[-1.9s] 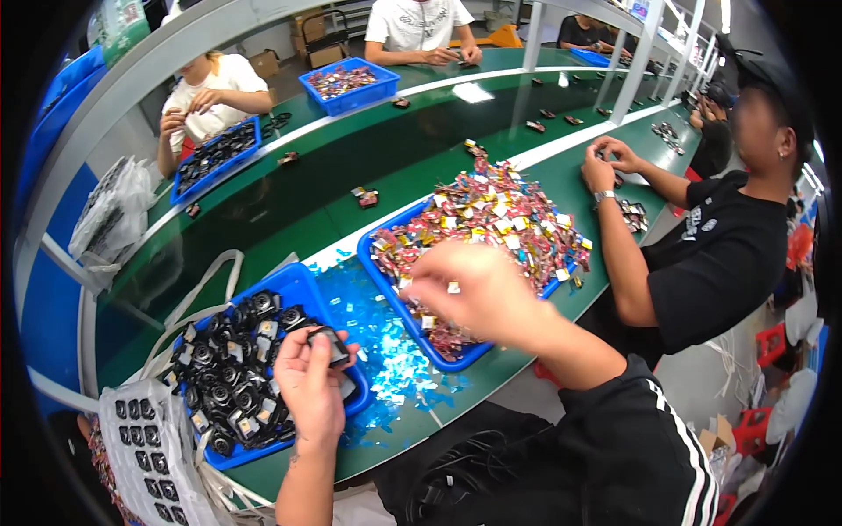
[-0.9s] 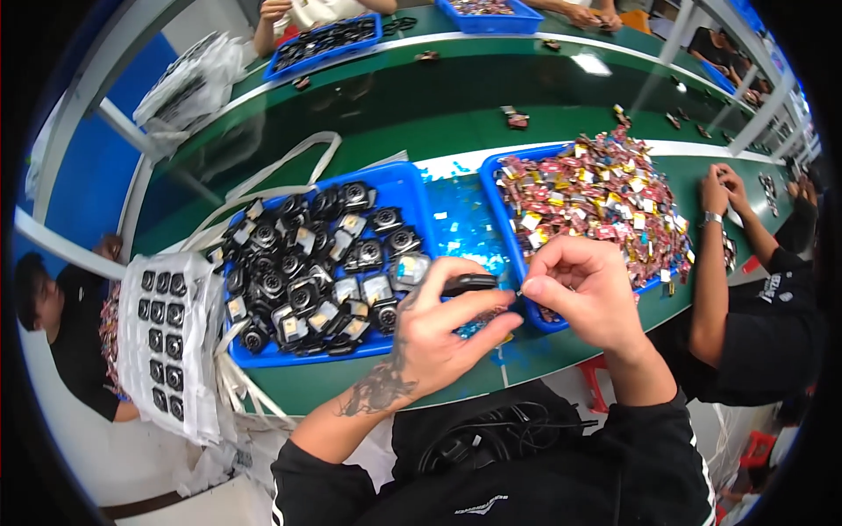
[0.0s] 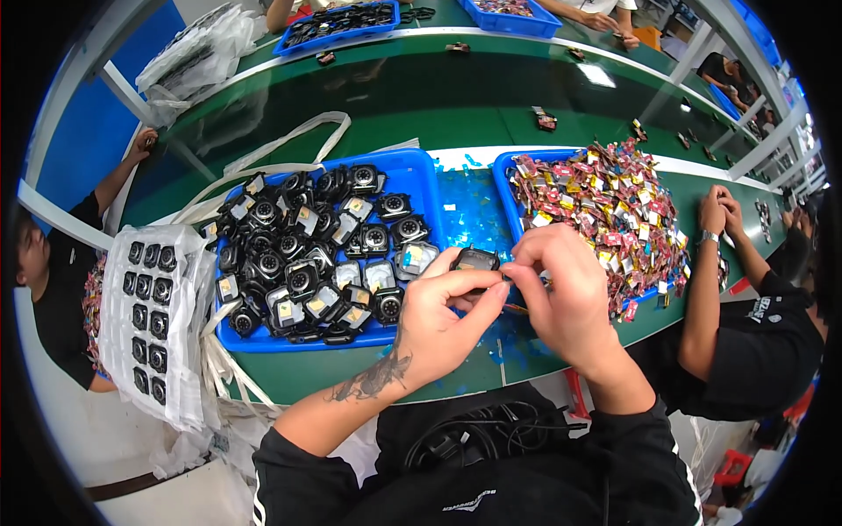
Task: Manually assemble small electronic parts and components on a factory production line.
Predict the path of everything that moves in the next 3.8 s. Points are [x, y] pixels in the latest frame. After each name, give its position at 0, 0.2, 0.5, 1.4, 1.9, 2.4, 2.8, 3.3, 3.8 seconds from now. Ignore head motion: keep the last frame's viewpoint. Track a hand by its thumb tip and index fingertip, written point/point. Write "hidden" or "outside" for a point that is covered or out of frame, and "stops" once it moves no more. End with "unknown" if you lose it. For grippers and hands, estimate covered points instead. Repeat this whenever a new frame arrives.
black smartwatch case: [476, 260] [457, 246] [479, 258] [484, 272] [504, 267] [505, 262] [510, 272] [486, 247] [484, 270]
red circuit board with battery: [509, 281] [501, 264] [509, 271] [490, 303] [508, 288] [503, 289] [505, 291] [478, 289] [505, 297]
left hand: [499, 294]/[503, 282] [486, 273]/[491, 266] [493, 290]/[507, 285] [481, 295]/[481, 256] [486, 284]/[492, 243] [489, 292]/[498, 247] [485, 295]/[497, 253] [462, 271]/[465, 225] [484, 290]/[497, 270]
right hand: [507, 275]/[519, 264] [520, 278]/[524, 265] [517, 277]/[511, 261] [501, 297]/[495, 288] [525, 284]/[521, 266] [514, 286]/[521, 279] [514, 288]/[541, 289] [480, 319]/[493, 299] [542, 306]/[539, 287]

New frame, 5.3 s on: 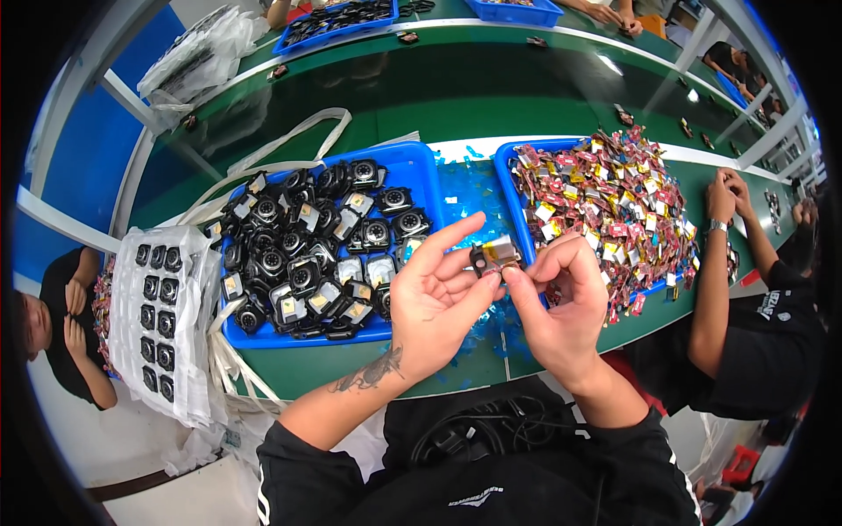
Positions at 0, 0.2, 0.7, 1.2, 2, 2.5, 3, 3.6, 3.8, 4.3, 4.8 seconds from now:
black smartwatch case: [493, 256] [489, 252] [472, 235] [476, 116] [551, 109] stops
red circuit board with battery: [501, 260] [497, 256] [478, 234] [473, 112] [550, 108] stops
black smartwatch case: hidden hidden hidden hidden [448, 235] [450, 254] [446, 247] [471, 279] [468, 289] [477, 271] [483, 274]
red circuit board with battery: hidden hidden hidden hidden hidden hidden [660, 222] [546, 287] [519, 301] [513, 302] [517, 312]
left hand: [493, 279]/[481, 218] [490, 279]/[479, 223] [489, 271]/[455, 201] [532, 338]/[561, 359] [426, 254]/[393, 216] [456, 250]/[462, 235] [461, 252]/[446, 205] [515, 311]/[515, 276] [506, 305]/[503, 285] [506, 314]/[502, 298] [511, 318]/[506, 305]
right hand: [511, 273]/[537, 275] [504, 273]/[531, 251] [498, 244]/[506, 198] [476, 127]/[485, 108] [454, 227]/[473, 215] [660, 242]/[667, 233] [663, 220]/[664, 216] [579, 270]/[579, 267] [518, 291]/[522, 287] [522, 300]/[527, 290] [526, 308]/[533, 298]

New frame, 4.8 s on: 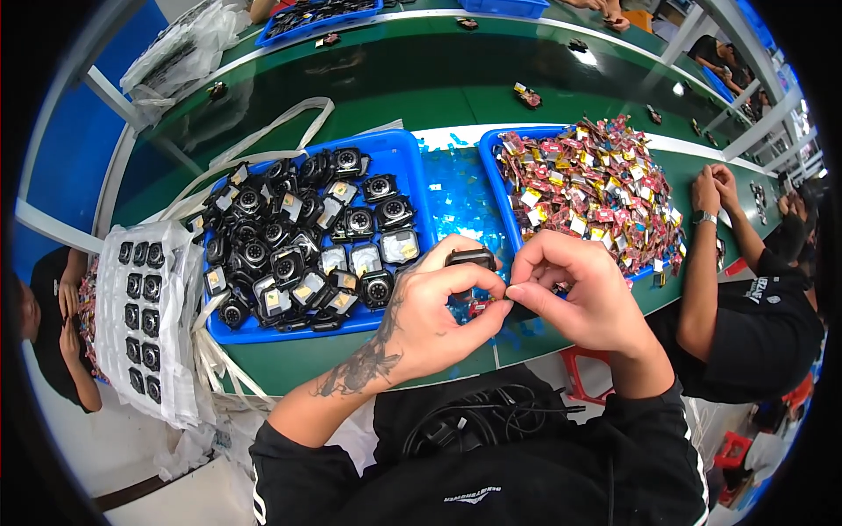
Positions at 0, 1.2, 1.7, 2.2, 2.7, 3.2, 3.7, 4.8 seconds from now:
black smartwatch case: [471, 259] [451, 230] [444, 232] [437, 224] [479, 226] [478, 227] [468, 219] [489, 232]
red circuit board with battery: [507, 297] [465, 260] [461, 241] [542, 251] [480, 245] [479, 250] [490, 253] [497, 256]
left hand: [500, 304]/[495, 290] [456, 245]/[472, 237] [470, 256]/[474, 247] [451, 241]/[451, 193] [472, 262]/[474, 204] [471, 264]/[474, 207] [463, 253]/[454, 187] [483, 278]/[499, 241]
right hand: [515, 293]/[522, 282] [490, 250]/[490, 227] [513, 240]/[503, 217] [545, 243]/[537, 225] [491, 251]/[492, 237] [485, 249]/[489, 239] [504, 256]/[525, 235] [506, 267]/[515, 250]

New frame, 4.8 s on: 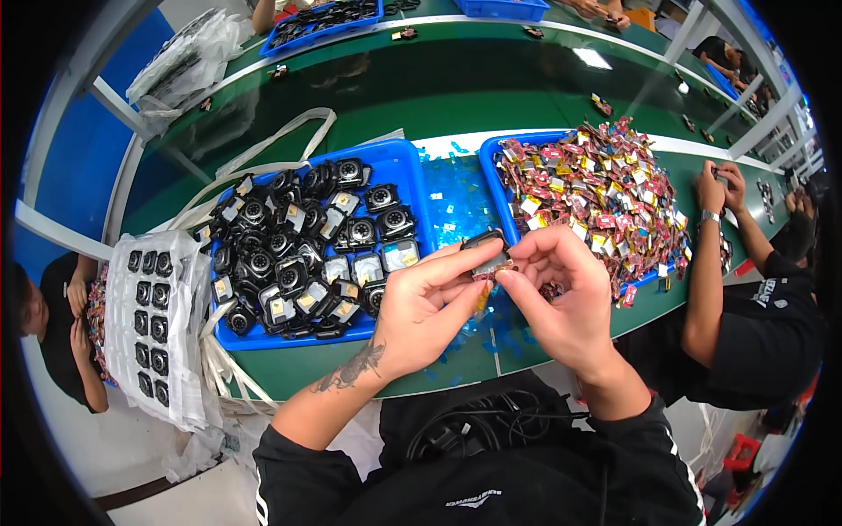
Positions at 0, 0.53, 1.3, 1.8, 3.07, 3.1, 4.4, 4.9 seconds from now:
black smartwatch case: [484, 243] [480, 251] [454, 108] [504, 100] stops
red circuit board with battery: [492, 267] [478, 267] [451, 109] [502, 100] stops
black smartwatch case: hidden hidden hidden hidden [432, 238] [428, 239] [439, 244] [466, 254]
red circuit board with battery: hidden hidden hidden hidden [632, 208] [632, 205] [542, 279] [506, 303]
left hand: [482, 287]/[498, 251] [476, 279]/[485, 235] [505, 314]/[533, 308] [492, 304]/[513, 291] [438, 233]/[444, 225] [433, 234]/[440, 226] [443, 236]/[449, 216] [493, 293]/[502, 279]
right hand: [505, 277]/[513, 259] [492, 269]/[504, 224] [461, 120]/[471, 102] [359, 194]/[357, 160] [632, 210]/[639, 207] [632, 207]/[638, 205] [557, 261]/[559, 248] [518, 272]/[514, 256]

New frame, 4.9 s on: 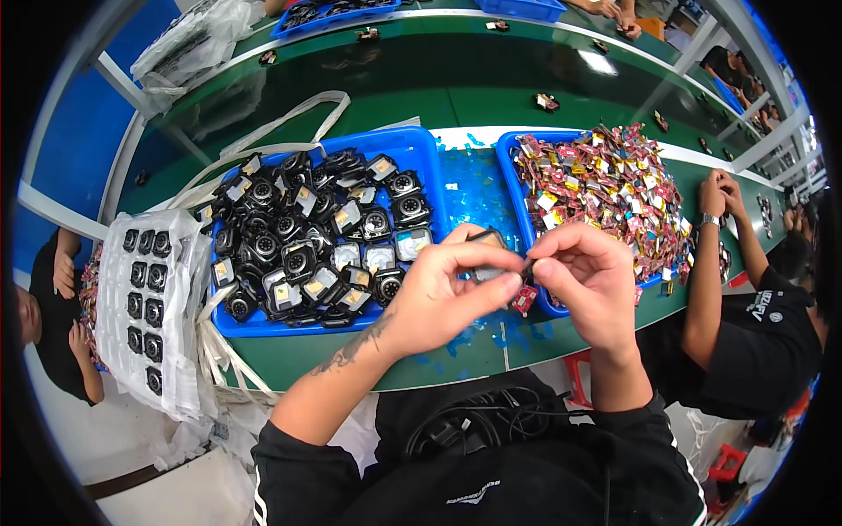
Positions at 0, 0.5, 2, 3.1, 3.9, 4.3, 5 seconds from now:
black smartwatch case: [484, 246] [483, 250] [484, 251] [480, 216] [473, 234] [456, 233] [500, 232]
red circuit board with battery: [524, 297] [516, 304] [514, 304] [531, 258] [516, 262] [547, 261] [505, 253]
left hand: [510, 287]/[519, 273] [509, 296]/[511, 283] [509, 302]/[511, 287] [474, 241]/[460, 190] [494, 267]/[495, 252] [484, 261]/[479, 254] [488, 260]/[493, 203]
right hand: [538, 267]/[535, 251] [538, 274]/[537, 278] [543, 279]/[542, 279] [537, 239]/[529, 221] [520, 250]/[524, 222] [556, 245]/[554, 222] [513, 254]/[514, 242]

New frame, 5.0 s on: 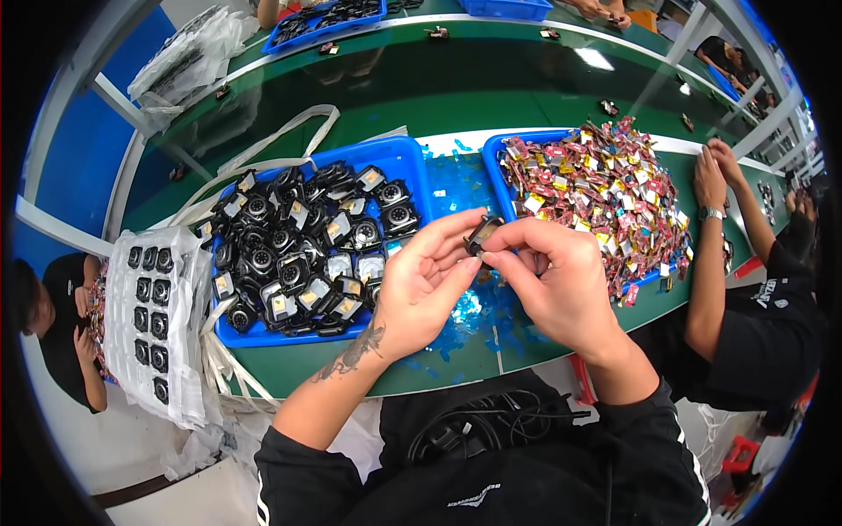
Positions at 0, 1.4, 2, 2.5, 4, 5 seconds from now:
black smartwatch case: [484, 235] [478, 229] [495, 262] [496, 237] [473, 242] outside
red circuit board with battery: [489, 256] [498, 264] [515, 279] [507, 260] [469, 253] outside
left hand: [474, 264]/[476, 207] [463, 259]/[480, 231] [489, 291]/[501, 271] [489, 278]/[497, 232] [479, 265]/[437, 191] unknown
right hand: [497, 257]/[497, 245] [512, 279]/[514, 251] [526, 269]/[530, 270] [515, 267]/[523, 247] [501, 248]/[501, 203] [382, 197]/[385, 179]

